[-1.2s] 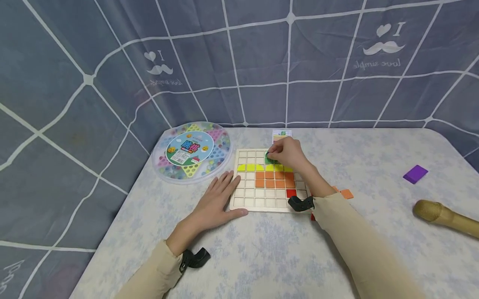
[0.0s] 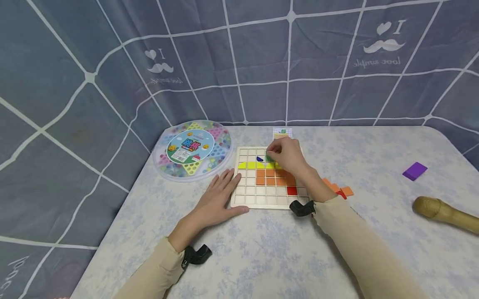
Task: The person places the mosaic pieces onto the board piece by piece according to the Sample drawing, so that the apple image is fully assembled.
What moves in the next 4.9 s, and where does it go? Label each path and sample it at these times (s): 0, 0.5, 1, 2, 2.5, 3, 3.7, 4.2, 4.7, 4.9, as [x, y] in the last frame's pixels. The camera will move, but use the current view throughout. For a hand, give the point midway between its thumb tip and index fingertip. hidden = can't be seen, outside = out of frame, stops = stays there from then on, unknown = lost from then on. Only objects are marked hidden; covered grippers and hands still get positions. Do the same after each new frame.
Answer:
red square mosaic tile: [318, 186] [318, 186] [318, 185] [288, 188] [281, 190] stops
orange square mosaic tile: [325, 183] [325, 183] [325, 183] [325, 183] [325, 183] [325, 183] [325, 181] [316, 176] [273, 174] [261, 174]
right hand: [266, 153] [302, 168] [315, 187] [284, 191] [281, 193] [317, 178] [322, 182] [313, 178] [272, 175] [259, 175]

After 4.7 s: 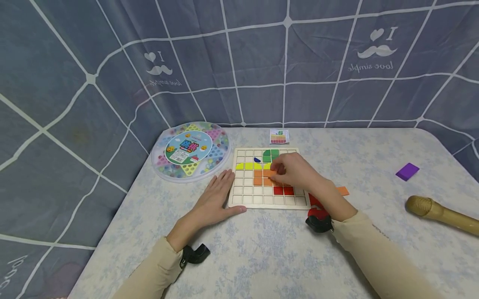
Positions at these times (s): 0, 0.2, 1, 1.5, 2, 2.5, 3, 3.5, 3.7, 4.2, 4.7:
orange square mosaic tile: [270, 174] [258, 174] [249, 174] stops
orange square mosaic tile: [331, 188] [331, 188] [331, 188] [331, 188] [331, 188] [329, 186] [327, 183] [284, 177] [265, 178] [249, 181] [248, 181]
right hand: [269, 176] [256, 175] [245, 175] [282, 171] [322, 183] [325, 187] [325, 186] [282, 180] [263, 181] [246, 184] [276, 177]

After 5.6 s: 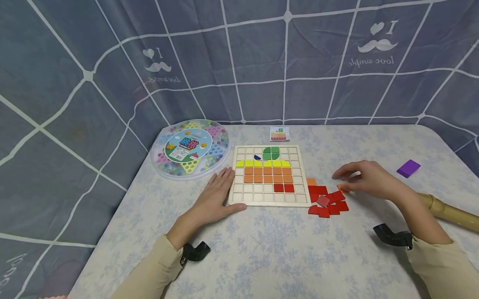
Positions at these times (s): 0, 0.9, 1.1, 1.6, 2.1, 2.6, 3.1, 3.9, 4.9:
orange square mosaic tile: [344, 189] [344, 186] [344, 184] [318, 175] [265, 172] [243, 171] stops
right hand: [334, 183] [338, 188] [339, 187] [313, 178] [261, 174] [239, 173] [235, 174] [257, 177] [323, 182]

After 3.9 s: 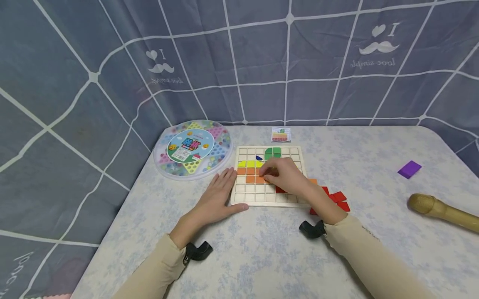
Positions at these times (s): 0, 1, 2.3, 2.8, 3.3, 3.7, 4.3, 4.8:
red square mosaic tile: [324, 201] [324, 201] [332, 188] [331, 191] [309, 191] [284, 195] stops
right hand: [259, 177] [324, 183] [325, 191] [328, 192] [306, 189] [282, 193] [279, 198] [306, 181]

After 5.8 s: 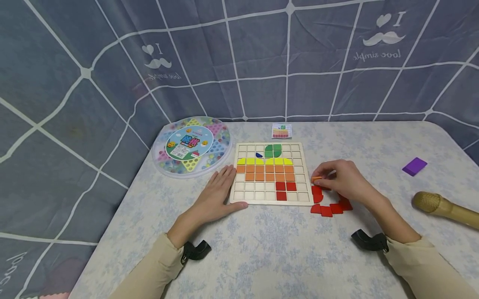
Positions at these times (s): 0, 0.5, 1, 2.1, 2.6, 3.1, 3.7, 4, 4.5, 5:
orange square mosaic tile: [317, 179] [286, 176] [249, 174] [240, 177] stops
red square mosaic tile: [325, 186] [325, 186] [325, 186] [325, 186] [325, 186] [325, 186] [325, 183] [324, 179] [301, 173] [275, 192]
right hand: [311, 181] [284, 174] [244, 170] [239, 179] [268, 175] [310, 176] [322, 184] [322, 181] [299, 175] [272, 194]

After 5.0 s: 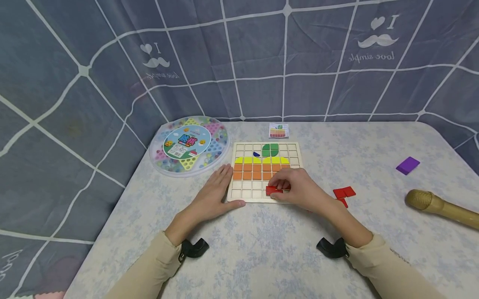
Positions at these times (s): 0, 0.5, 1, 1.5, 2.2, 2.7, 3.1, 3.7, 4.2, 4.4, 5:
red square mosaic tile: [313, 188] [313, 188] [313, 188] [313, 188] [314, 188] [307, 178] [287, 179] [270, 183] stops
right hand: [269, 193] [265, 197] [288, 175] [311, 186] [311, 189] [304, 176] [285, 176] [268, 184] [265, 189] [266, 191] [283, 185]

